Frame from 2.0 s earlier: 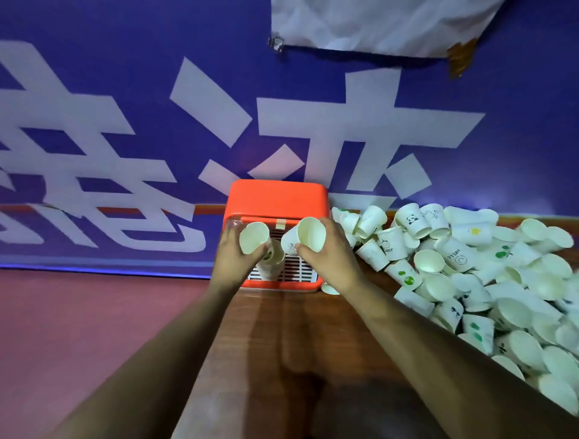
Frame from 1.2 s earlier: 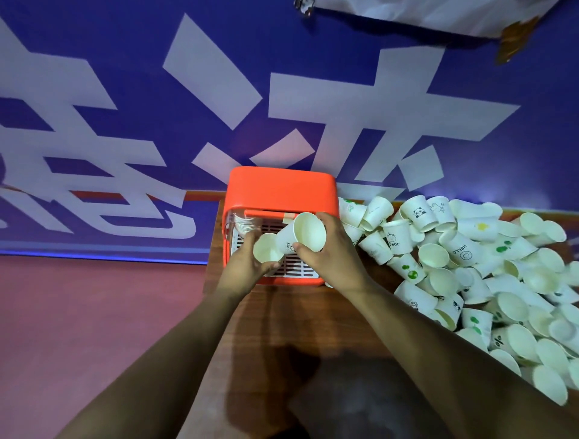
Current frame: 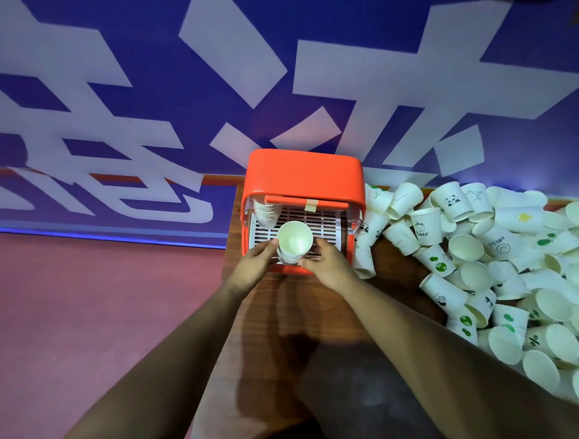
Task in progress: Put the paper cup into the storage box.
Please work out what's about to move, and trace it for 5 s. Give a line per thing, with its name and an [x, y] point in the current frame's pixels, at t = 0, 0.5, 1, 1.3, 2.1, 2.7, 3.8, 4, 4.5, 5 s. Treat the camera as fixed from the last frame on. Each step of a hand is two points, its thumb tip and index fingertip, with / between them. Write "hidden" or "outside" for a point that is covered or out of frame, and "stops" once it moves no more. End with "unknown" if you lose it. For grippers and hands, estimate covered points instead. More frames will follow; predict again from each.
white printed paper cup: [295, 239] [299, 217] [296, 213] [296, 214] hidden hidden hidden hidden hidden hidden
stack of paper cups: [291, 253] [298, 229] [295, 221] stops
paper cup with green circles: [462, 324] [462, 324] [462, 324] [462, 324] [462, 324] [457, 335] [306, 265] [296, 258] [293, 250] [323, 242]
paper cup with green print: [500, 344] [500, 344] [500, 344] [500, 344] [500, 344] [504, 344] [362, 257] [343, 250] [326, 251] [338, 256]
left hand: [281, 238]/[282, 243] [291, 232]/[292, 221] [293, 229]/[287, 215] [291, 241]/[290, 232] [479, 327]/[462, 325] [473, 353]/[439, 332] [311, 269]/[291, 251] [303, 263]/[285, 249] [300, 252]/[280, 233] [337, 252]/[318, 224]
right hand: [292, 262]/[308, 241] [299, 239]/[305, 226] [300, 222]/[304, 224] [316, 241]/[323, 229] [521, 359]/[532, 341] [510, 376]/[513, 371] [357, 270]/[370, 234] [334, 262]/[354, 232] [322, 267]/[334, 234] [350, 247]/[345, 230]

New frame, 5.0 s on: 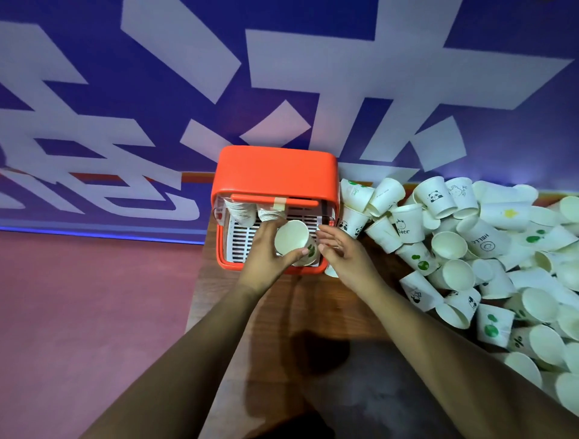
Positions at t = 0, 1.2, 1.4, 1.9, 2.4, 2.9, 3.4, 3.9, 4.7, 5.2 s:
paper cup with small dark drawing: [421, 291] [421, 291] [421, 291] [425, 300] [384, 314] [323, 288] [254, 275] [262, 251] [309, 238] [304, 245]
paper cup with black print: [458, 308] [458, 308] [458, 308] [463, 309] [437, 325] [387, 280] [315, 236] [304, 248] hidden hidden
left hand: [306, 251]/[289, 223] [329, 279]/[326, 267] [389, 305]/[382, 291] [420, 312]/[433, 286] [393, 334]/[378, 303] [342, 299]/[316, 266] [266, 277]/[243, 253] [269, 257]/[252, 229] [306, 253]/[298, 224] [299, 257]/[291, 233]
right hand: [321, 246]/[317, 228] [393, 288]/[395, 272] [456, 325]/[461, 307] [487, 328]/[473, 298] [455, 333]/[439, 305] [388, 297]/[390, 264] [308, 254]/[328, 224] [312, 255]/[324, 232] [313, 257]/[319, 229] [317, 254]/[324, 236]

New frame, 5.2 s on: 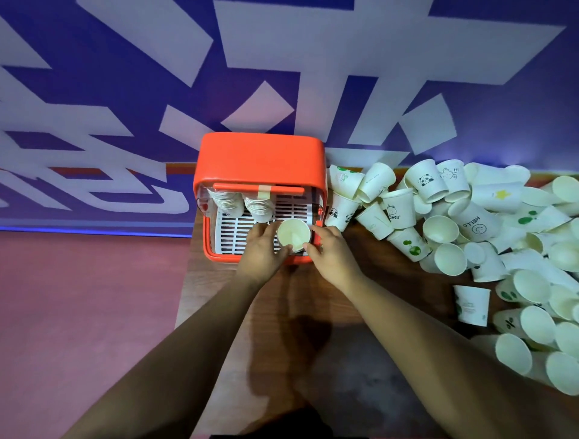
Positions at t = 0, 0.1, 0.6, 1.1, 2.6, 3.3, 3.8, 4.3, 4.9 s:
white paper cup: [326, 249] [326, 249] [329, 236] [345, 264] [293, 236] [285, 240] hidden hidden hidden
white printed paper cup: [445, 259] [445, 259] [445, 259] [441, 267] [373, 247] [302, 234] [294, 235] stops
paper cup with green print: [375, 220] [375, 220] [375, 220] [375, 220] [375, 220] [375, 220] [375, 220] [375, 220] [358, 248]
paper cup with green circles: [409, 243] [409, 243] [409, 243] [409, 243] [409, 243] [409, 243] [409, 243] [409, 243] [395, 245]
left hand: [288, 247]/[279, 222] [287, 246]/[280, 228] [357, 264]/[349, 243] [352, 281]/[356, 252] [299, 252]/[282, 224] [279, 235]/[277, 223] [279, 243]/[282, 226] [326, 257]/[328, 245] [351, 255]/[343, 251]
right hand: [306, 243]/[313, 224] [319, 243]/[323, 228] [419, 269]/[425, 256] [438, 290]/[444, 279] [369, 257]/[389, 233] [295, 248]/[316, 212] [292, 251]/[300, 213] [371, 255]/[380, 234] [398, 252]/[408, 242]

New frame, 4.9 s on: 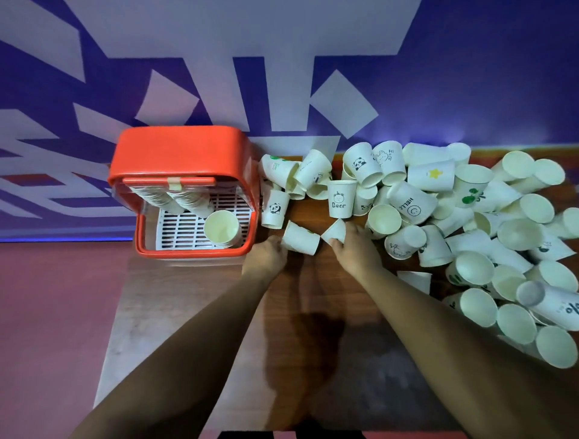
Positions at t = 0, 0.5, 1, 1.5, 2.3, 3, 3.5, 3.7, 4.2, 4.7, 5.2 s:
paper cup with green print: [300, 238] [291, 257] [219, 225] [225, 221] hidden hidden hidden hidden hidden hidden hidden
paper cup with green circles: [336, 233] [330, 262] [296, 237] [273, 232] [212, 215] [218, 223] stops
paper cup with Beer print: [341, 198] [341, 198] [341, 198] [341, 198] [341, 198] [341, 198] [341, 198] [341, 198] [334, 205] [328, 214] [253, 224]
paper cup with panda print: [383, 221] [383, 221] [383, 221] [383, 221] [383, 221] [383, 221] [383, 221] [383, 221] [382, 220] [367, 234] [319, 226]
left hand: [283, 245]/[279, 242] [283, 251]/[285, 259] [213, 240]/[197, 210] [220, 236]/[200, 202] [186, 215]/[190, 199] [209, 232]/[208, 208] [207, 240]/[209, 228] [244, 238]/[248, 230] [324, 228]/[325, 204] [326, 225]/[320, 225] [261, 241]/[244, 203]
right hand: [333, 239]/[347, 229] [325, 265]/[338, 251] [283, 243]/[299, 219] [258, 236]/[274, 213] [206, 231]/[220, 194] [215, 239]/[231, 210] [258, 243]/[268, 222] [317, 241]/[324, 225] [380, 245]/[388, 235] [373, 248]/[377, 246] [321, 240]/[325, 238]

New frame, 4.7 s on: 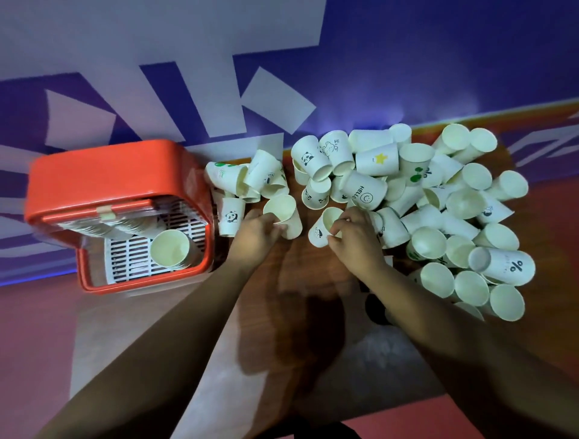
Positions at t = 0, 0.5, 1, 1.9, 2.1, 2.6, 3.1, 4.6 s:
paper cup with Beer print: [283, 215] [202, 242] [145, 247] [162, 253] hidden hidden hidden hidden
paper cup with panda print: [326, 227] [271, 232] [217, 233] [160, 237] [158, 241] [165, 247] stops
white paper cup: [404, 316] [404, 316] [404, 316] [404, 316] [404, 316] [404, 316] [404, 316] [419, 318]
left hand: [282, 227]/[277, 227] [210, 261]/[186, 223] [155, 264]/[121, 227] [142, 268]/[137, 245] [128, 251]/[135, 242] [151, 256]/[149, 231] [131, 260]/[132, 247] [428, 341]/[422, 296]
right hand: [333, 241]/[336, 238] [275, 246]/[279, 244] [214, 248]/[221, 228] [149, 253]/[167, 209] [143, 261]/[161, 216] [164, 264]/[166, 222] [204, 261]/[221, 226] [466, 350]/[467, 345]

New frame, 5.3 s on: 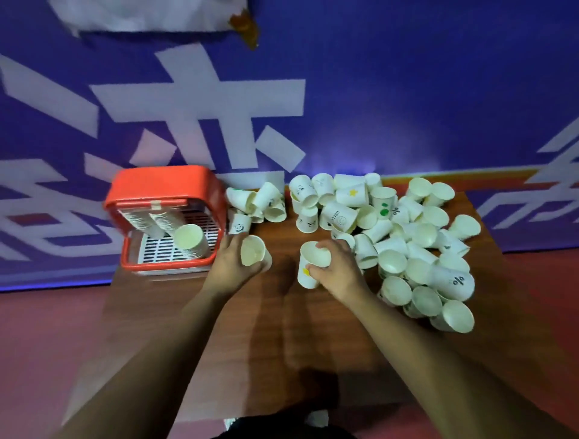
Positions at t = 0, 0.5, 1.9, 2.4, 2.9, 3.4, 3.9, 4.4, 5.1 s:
white paper cup: [255, 253] [146, 220] hidden hidden hidden hidden hidden hidden hidden
paper cup with yellow star: [313, 262] [213, 219] [185, 234] [187, 235] [187, 235] [187, 235] [187, 235] hidden hidden
paper cup with green leaves: [346, 282] [346, 282] [346, 282] [346, 282] [346, 282] [347, 284] [313, 275] [188, 243] [166, 223]
paper cup with percent sign: [394, 291] [394, 291] [394, 291] [394, 291] [394, 291] [388, 288] [371, 282] [271, 262] [226, 225]
left hand: [265, 265]/[248, 235] [172, 232]/[153, 208] [173, 240]/[175, 224] [181, 253]/[185, 241] [304, 287]/[302, 289] [360, 269]/[336, 275] [320, 268]/[303, 269] [196, 248]/[180, 234] [174, 230]/[164, 211]
right hand: [309, 269]/[316, 250] [215, 231]/[235, 204] [187, 247]/[192, 217] [228, 255]/[239, 240] [361, 295]/[370, 285] [389, 302]/[398, 297] [377, 280]/[384, 281] [274, 243]/[277, 243] [213, 214]/[229, 208]

